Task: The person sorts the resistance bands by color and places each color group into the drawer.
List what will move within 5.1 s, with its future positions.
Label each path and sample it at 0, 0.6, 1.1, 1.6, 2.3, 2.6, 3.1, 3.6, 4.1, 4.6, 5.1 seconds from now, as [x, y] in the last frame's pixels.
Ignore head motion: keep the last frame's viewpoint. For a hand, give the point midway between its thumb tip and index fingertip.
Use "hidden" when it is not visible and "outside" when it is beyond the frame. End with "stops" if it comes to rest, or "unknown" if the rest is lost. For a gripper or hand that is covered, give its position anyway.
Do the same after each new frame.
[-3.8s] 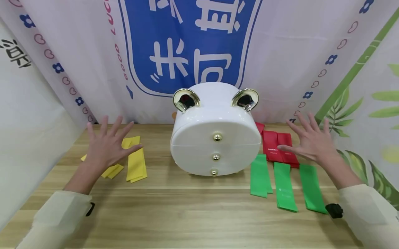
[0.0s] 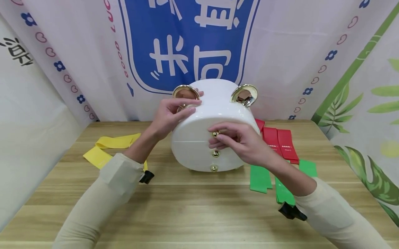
white drawer with gold knob: [214, 130] [216, 133] [216, 137] [216, 141] [216, 154] stops
right hand: [207, 136] [208, 142] [209, 150] [210, 154] [212, 177] [214, 179] [217, 178] [260, 165] [276, 126] [269, 126] [272, 123]

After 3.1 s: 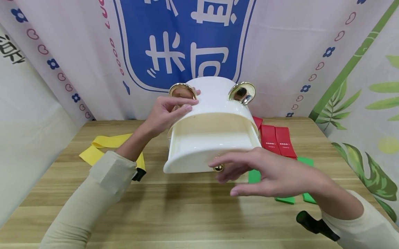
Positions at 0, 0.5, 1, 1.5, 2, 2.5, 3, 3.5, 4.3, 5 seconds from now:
red resistance band: [285, 142] [285, 142] [285, 142] [285, 142] [285, 142] [285, 142] [285, 144] [285, 141] [289, 92] [251, 90]
right hand: [215, 178] [258, 164] [274, 124] [267, 124] [270, 121] [276, 122] [278, 128] [284, 126] [297, 67] [262, 67]

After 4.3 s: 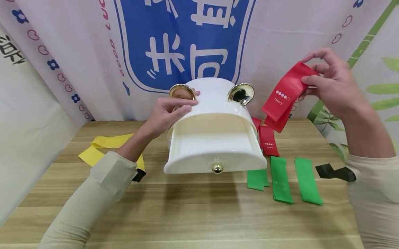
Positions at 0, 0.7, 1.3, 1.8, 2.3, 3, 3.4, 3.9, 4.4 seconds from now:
red resistance band: [287, 93] [250, 91] [190, 112] [208, 138] [212, 140] [217, 141] stops
right hand: [295, 68] [261, 69] [194, 94] [213, 123] [225, 132] [253, 123] [265, 114] [262, 122] [262, 127]

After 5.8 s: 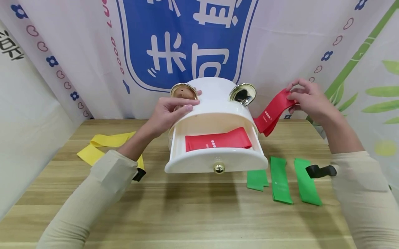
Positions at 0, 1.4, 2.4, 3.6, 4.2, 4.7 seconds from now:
red resistance band: [274, 111] [259, 90] [193, 121] [212, 138] [217, 140] [217, 141]
right hand: [279, 93] [264, 72] [186, 98] [219, 125] [227, 132] [248, 114]

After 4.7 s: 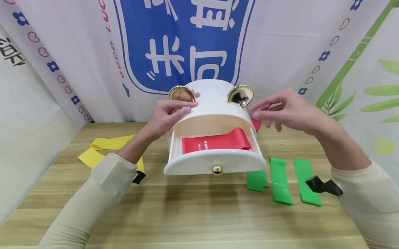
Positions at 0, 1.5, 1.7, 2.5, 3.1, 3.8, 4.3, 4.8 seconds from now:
red resistance band: [256, 124] [255, 124] [256, 124] [255, 124] [257, 117] [261, 116] stops
right hand: [246, 115] [250, 125] [249, 127] [250, 122] [259, 108] [263, 102] stops

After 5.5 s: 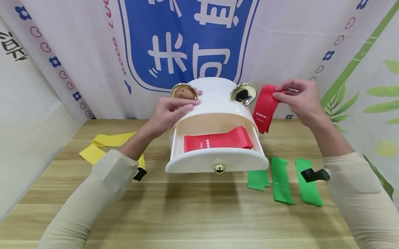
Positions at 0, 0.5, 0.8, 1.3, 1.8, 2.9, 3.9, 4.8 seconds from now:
red resistance band: [266, 108] [274, 96] [277, 92] [248, 96] [200, 103] [216, 136] [219, 139] [219, 139]
right hand: [269, 92] [279, 75] [287, 65] [264, 65] [207, 79] [226, 126] [232, 136] [214, 181]

